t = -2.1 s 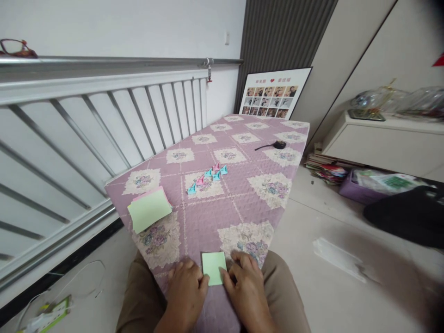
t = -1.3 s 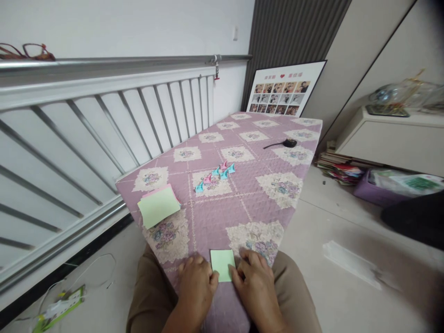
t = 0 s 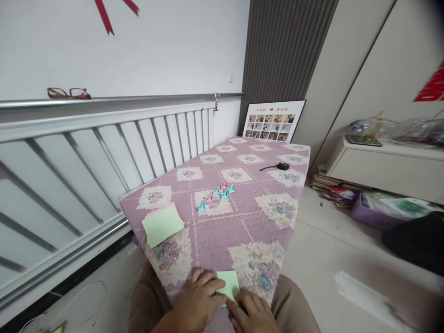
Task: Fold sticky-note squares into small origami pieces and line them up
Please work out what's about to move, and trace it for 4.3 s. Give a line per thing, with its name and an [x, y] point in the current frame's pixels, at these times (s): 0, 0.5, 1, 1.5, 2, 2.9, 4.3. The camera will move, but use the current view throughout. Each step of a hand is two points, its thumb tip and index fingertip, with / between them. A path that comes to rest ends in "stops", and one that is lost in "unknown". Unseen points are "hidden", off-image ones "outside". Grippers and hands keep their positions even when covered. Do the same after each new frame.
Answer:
light green sticky note: [228, 285] [228, 288] [229, 288] [225, 286] [227, 288] [215, 281] [213, 283]
left hand: [225, 303]/[227, 301] [218, 309]/[220, 305] [219, 307]/[221, 306] [216, 306]/[217, 300] [215, 305]/[217, 296] [214, 293]/[215, 300] [202, 289]/[203, 290]

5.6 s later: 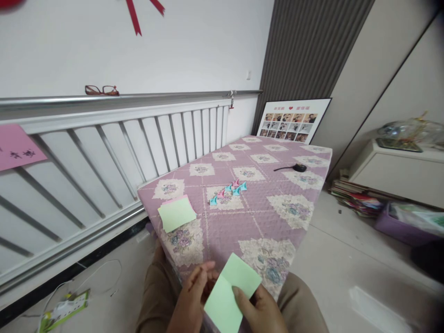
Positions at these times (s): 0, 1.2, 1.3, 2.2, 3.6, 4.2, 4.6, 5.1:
light green sticky note: [232, 294] [233, 273] [233, 272] [234, 266] [232, 266] [232, 266] [236, 264] [237, 266]
left hand: [204, 268]/[213, 265] [212, 267]/[217, 256] [208, 271]/[217, 262] [214, 273]/[215, 279] [214, 269]/[211, 275] [217, 274]/[221, 275] [225, 283]/[229, 279] [221, 285]/[225, 280]
right hand: [235, 286]/[231, 280] [236, 293]/[226, 281] [235, 292]/[226, 281] [236, 281]/[239, 289] [236, 276]/[238, 283] [236, 276]/[239, 283] [237, 276]/[240, 282] [235, 295]/[226, 280]

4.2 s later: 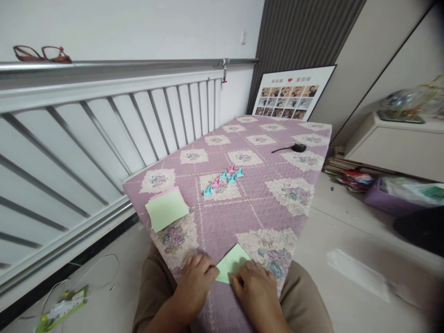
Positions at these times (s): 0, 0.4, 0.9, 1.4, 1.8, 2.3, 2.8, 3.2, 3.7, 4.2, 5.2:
light green sticky note: [231, 264] [235, 261] [236, 265] [235, 267] [238, 266] [237, 272] [236, 272] [219, 289] [226, 253] [228, 258] [226, 260]
left hand: [214, 274]/[218, 274] [224, 285]/[228, 280] [219, 289]/[223, 281] [205, 288]/[211, 279] [224, 285]/[226, 282] [225, 282]/[229, 277] [228, 277]/[227, 277] [211, 248]/[218, 240] [224, 283]/[231, 266] [228, 277]/[231, 270] [207, 262]/[207, 267]
right hand: [235, 274]/[238, 283] [237, 274]/[239, 282] [234, 294]/[224, 280] [247, 298]/[237, 289] [247, 295]/[240, 294] [253, 277]/[243, 264] [238, 284]/[236, 286] [230, 273]/[235, 283] [230, 260]/[234, 271] [237, 266]/[232, 270] [230, 271]/[230, 275]

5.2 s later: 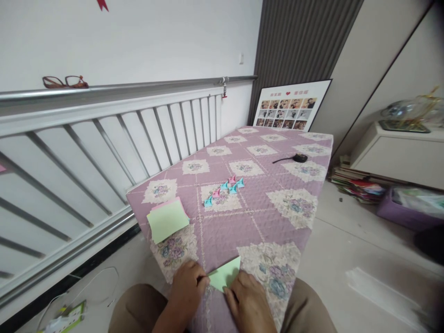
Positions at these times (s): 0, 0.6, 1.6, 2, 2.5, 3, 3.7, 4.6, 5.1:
light green sticky note: [225, 275] [224, 274] [223, 275] [228, 273] [230, 273] [225, 276] [228, 275] [229, 282] [231, 287]
left hand: [205, 277]/[205, 283] [206, 272]/[203, 277] [204, 272]/[203, 273] [220, 288]/[225, 283] [217, 291]/[226, 284] [197, 289]/[209, 282] [226, 299]/[232, 287] [228, 299]/[232, 295] unknown
right hand: [228, 287]/[229, 292] [229, 282]/[230, 287] [230, 284]/[232, 289] [232, 284]/[233, 289] [228, 303]/[220, 292] [230, 299]/[225, 295] [239, 305]/[230, 297] [241, 269]/[238, 267] [243, 287]/[237, 282]

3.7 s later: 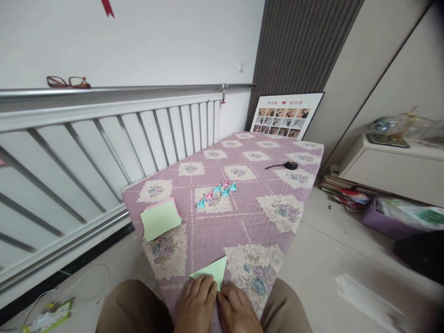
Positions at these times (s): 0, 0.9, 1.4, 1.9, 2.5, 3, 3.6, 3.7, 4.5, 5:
light green sticky note: [214, 272] [214, 278] [215, 283] [209, 269] [208, 272] [206, 279] [210, 296] [209, 297] [204, 289] [204, 291]
right hand: [222, 300]/[214, 292] [226, 266]/[224, 264] [227, 283]/[221, 279] [218, 265]/[219, 270] [221, 264]/[225, 269] [222, 288]/[223, 286] [209, 297]/[212, 288] [209, 298]/[211, 289] [207, 284]/[212, 287] [209, 302]/[200, 309]

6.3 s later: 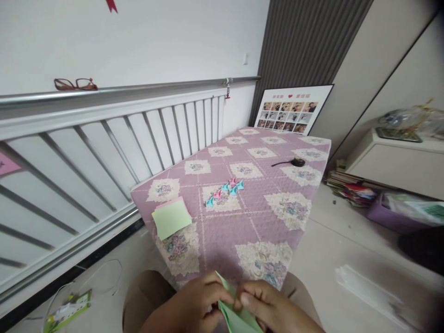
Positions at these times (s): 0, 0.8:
light green sticky note: [236, 313] [228, 306]
left hand: [219, 315]/[236, 307] [230, 332]/[239, 326]
right hand: [238, 296]/[238, 316] [236, 308]/[227, 312]

